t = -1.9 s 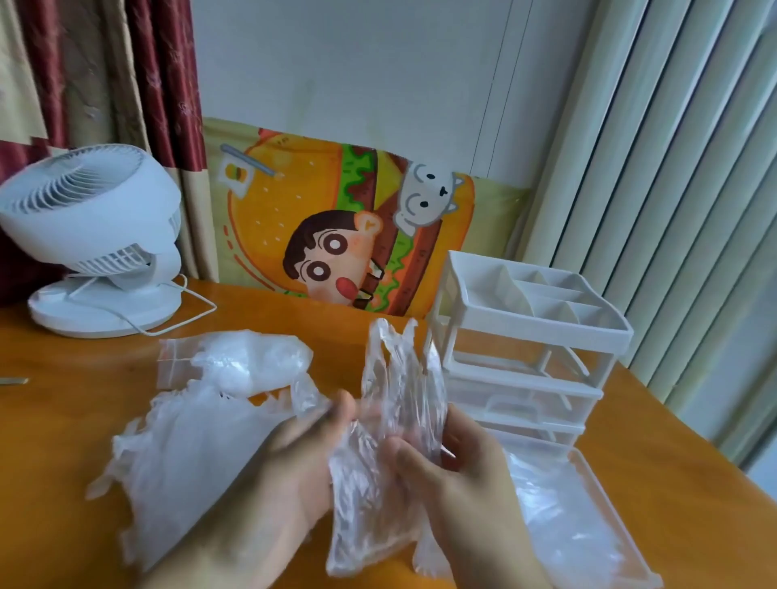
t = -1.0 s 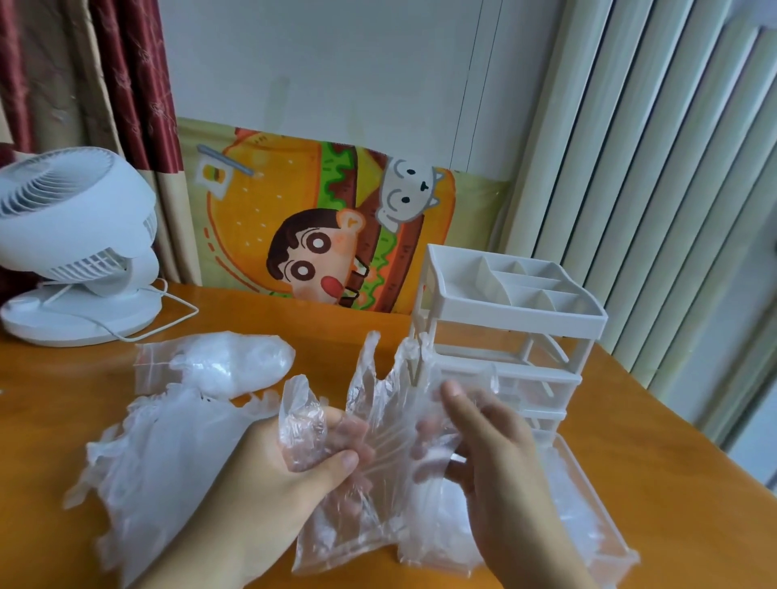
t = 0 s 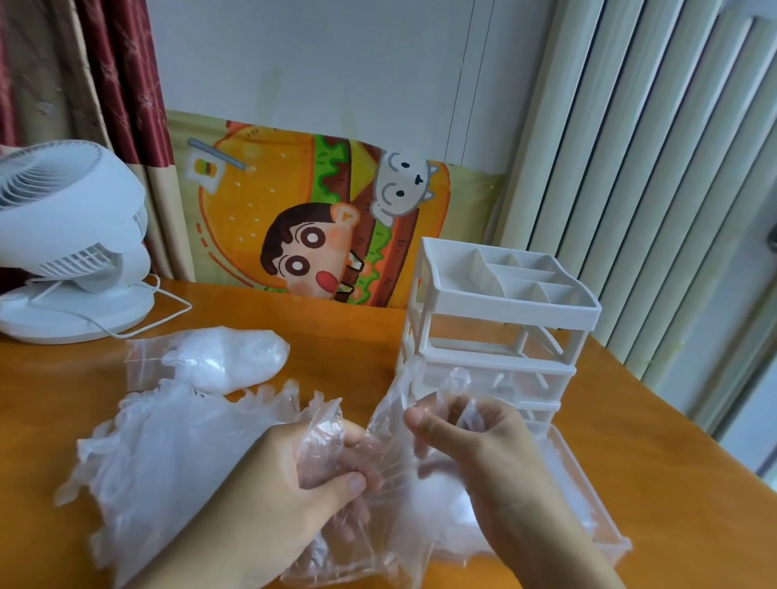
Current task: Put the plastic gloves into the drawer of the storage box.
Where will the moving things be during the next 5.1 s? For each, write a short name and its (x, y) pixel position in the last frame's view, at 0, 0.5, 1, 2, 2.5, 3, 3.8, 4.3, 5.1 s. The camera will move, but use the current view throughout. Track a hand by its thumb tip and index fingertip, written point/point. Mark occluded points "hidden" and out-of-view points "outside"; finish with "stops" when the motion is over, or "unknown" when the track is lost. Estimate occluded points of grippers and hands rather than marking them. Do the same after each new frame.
clear plastic glove: (386, 480) (391, 470) (355, 377) (518, 465) (518, 482) (498, 474) (476, 472) stops
small bunch of clear plastic gloves: (188, 455) (188, 455) (188, 455) (188, 455) (188, 455) (188, 455) (188, 455) (188, 455) (239, 454)
left hand: (361, 478)/(367, 446) (353, 475)/(365, 447) (291, 398)/(301, 369) (522, 437)/(533, 441) (500, 498)/(483, 432) (490, 503)/(452, 431) (307, 385)/(318, 379) (174, 377)/(201, 387) (252, 393)/(241, 435)
right hand: (400, 419)/(417, 436) (467, 381)/(461, 365) (394, 420)/(399, 446) (554, 419)/(547, 440) (574, 450)/(557, 419) (495, 520)/(481, 421) (497, 469)/(484, 429) (200, 495)/(208, 475) (297, 426)/(307, 441)

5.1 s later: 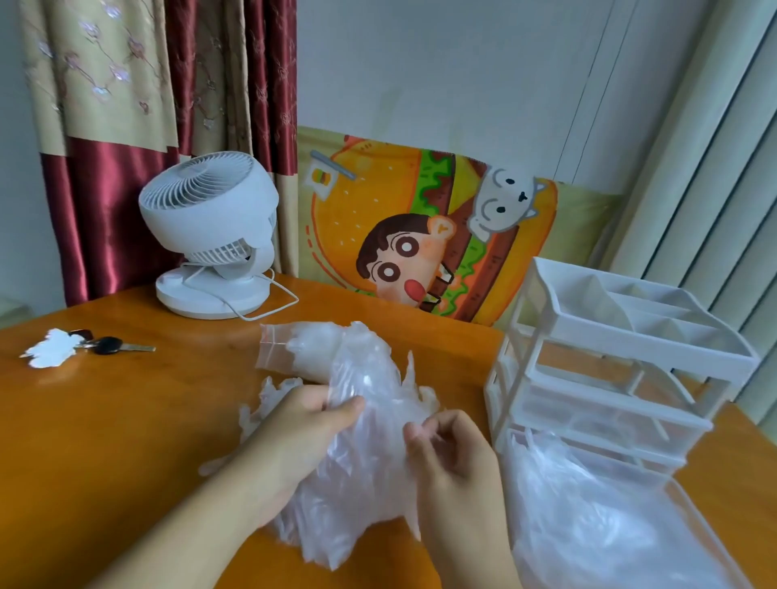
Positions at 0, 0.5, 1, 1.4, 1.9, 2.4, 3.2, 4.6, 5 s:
clear plastic glove: hidden hidden hidden (397, 406) (472, 367) (434, 397) (425, 424) (428, 448) (422, 409)
small bunch of clear plastic gloves: (358, 443) (375, 423) (379, 423) (366, 441) (368, 494) stops
left hand: (372, 389)/(355, 426) (379, 404)/(398, 417) (378, 382)/(389, 397) (363, 374)/(373, 383) (362, 374)/(337, 346) (396, 397)/(399, 400) (398, 381)/(401, 384) (412, 403)/(413, 422) (377, 371)/(398, 380)
right hand: (408, 428)/(418, 444) (393, 428)/(400, 444) (369, 448)/(387, 443) (439, 435)/(416, 437) (527, 385)/(509, 365) (465, 408)/(449, 414) (477, 402)/(471, 417) (478, 408)/(468, 411) (478, 399)/(467, 417)

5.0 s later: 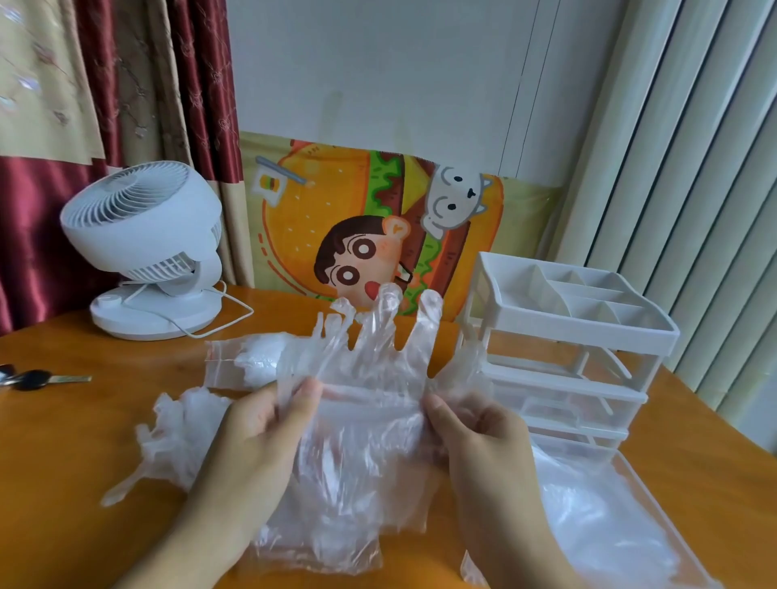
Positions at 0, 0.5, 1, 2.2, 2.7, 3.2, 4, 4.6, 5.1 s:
clear plastic glove: (370, 413) (366, 410) (396, 404) (334, 382) (331, 394) (405, 372) (594, 507) (567, 495) (568, 497)
left hand: (318, 380)/(344, 387) (334, 403)/(338, 400) (314, 388)/(293, 375) (290, 365)/(313, 357) (317, 383)/(324, 392) (383, 466)/(372, 430) (585, 535)/(555, 459) (554, 541)/(544, 464) (558, 522)/(539, 450)
right hand: (427, 397)/(416, 417) (414, 400)/(412, 438) (429, 414)/(418, 407) (380, 409)/(389, 440) (394, 408)/(379, 417) (476, 370)/(465, 371) (626, 475)/(643, 496) (571, 524)/(550, 459) (576, 552)/(524, 467)

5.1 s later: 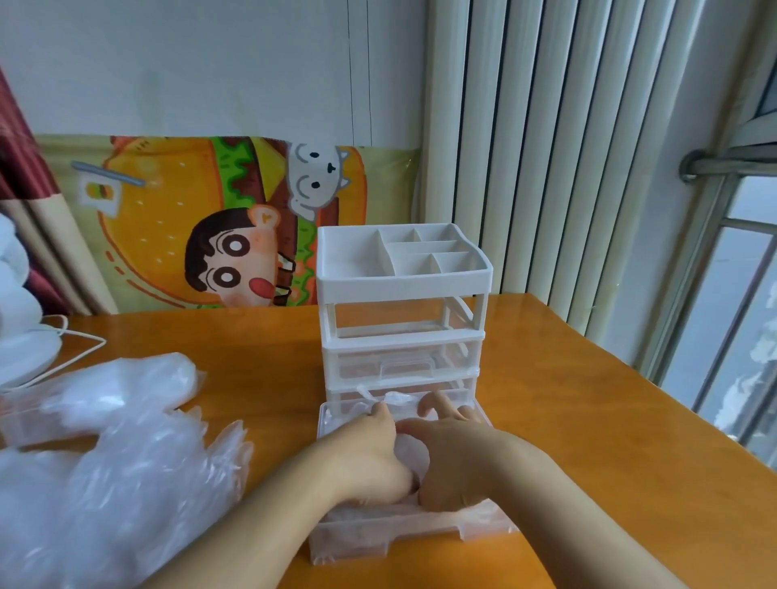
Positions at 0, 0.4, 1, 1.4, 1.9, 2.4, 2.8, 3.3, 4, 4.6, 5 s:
clear plastic glove: (410, 447) (414, 457) (380, 469) stops
clear plastic glove: hidden hidden hidden hidden hidden hidden hidden (191, 465) (186, 455) (196, 450) (243, 431)
small bunch of clear plastic gloves: (158, 492) (158, 492) (158, 492) (141, 521) (117, 522) (146, 499) (131, 476) (107, 516) (68, 514) (62, 504) (30, 493)
left hand: (408, 473)/(398, 409) (401, 430)/(387, 399) (368, 421)/(377, 384) (199, 500)/(156, 531) (137, 455)/(129, 473) (202, 522)/(173, 513) (163, 462)/(162, 473) (179, 451)/(208, 443) (159, 429)/(173, 474) (188, 449)/(207, 472) (125, 422)/(141, 449)
right hand: (424, 495)/(382, 429) (417, 487)/(387, 440) (440, 415)/(418, 408) (370, 415)/(336, 429) (211, 504)/(190, 506) (187, 518)/(210, 485) (208, 505)/(205, 496) (168, 488)/(165, 453) (162, 488)/(185, 460) (156, 469)/(195, 463) (261, 433)/(252, 447)

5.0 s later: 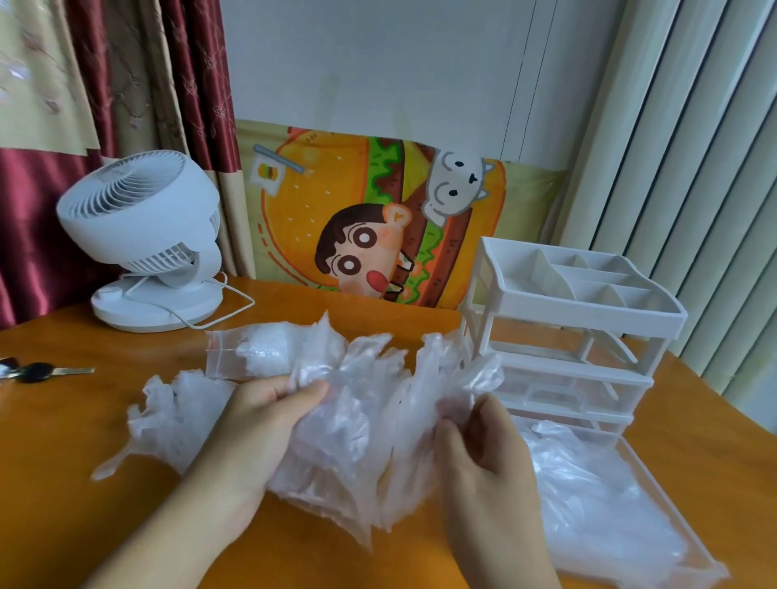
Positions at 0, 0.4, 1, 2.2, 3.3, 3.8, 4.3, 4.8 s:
clear plastic glove: (431, 419) (445, 422) (382, 410) (378, 407) (402, 410) (386, 392) (329, 393) (395, 416)
small bunch of clear plastic gloves: (340, 431) (381, 452) stops
left hand: (330, 382)/(336, 410) (328, 392)/(309, 369) (362, 395)/(368, 380) (327, 364)/(332, 364) (373, 400)/(339, 381) (383, 375)/(415, 409) (310, 358)/(340, 358) (366, 387)/(383, 383)
right hand: (445, 425)/(441, 437) (470, 410)/(454, 412) (409, 423)/(409, 429) (429, 425)/(424, 418) (452, 406)/(443, 411) (404, 472)/(390, 457) (420, 416)/(449, 363) (446, 402)/(440, 420)

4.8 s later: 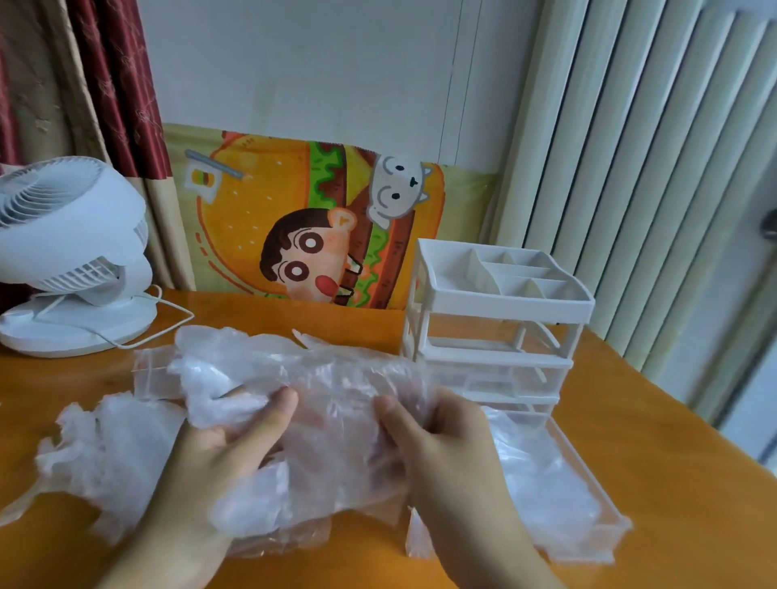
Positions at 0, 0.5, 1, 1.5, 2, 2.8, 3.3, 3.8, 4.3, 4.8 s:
clear plastic glove: (328, 419) (481, 440) (506, 462) (491, 467) (488, 466) (480, 468) (476, 473) (488, 480) (496, 472) (496, 472)
left hand: (298, 394)/(315, 388) (323, 435)/(342, 436) (548, 418)/(559, 402) (533, 494)/(470, 414) (515, 496)/(464, 416) (494, 465)/(465, 446) (464, 481)/(444, 433) (462, 457)/(448, 416) (459, 495)/(480, 490) (382, 409)/(368, 409)
right hand: (379, 401)/(372, 419) (544, 416)/(552, 435) (531, 429)/(566, 448) (566, 442)/(555, 442) (555, 415)/(555, 398) (524, 515)/(479, 423) (499, 515)/(461, 423) (539, 475)/(502, 426) (559, 450)/(513, 423) (564, 426)/(538, 399)

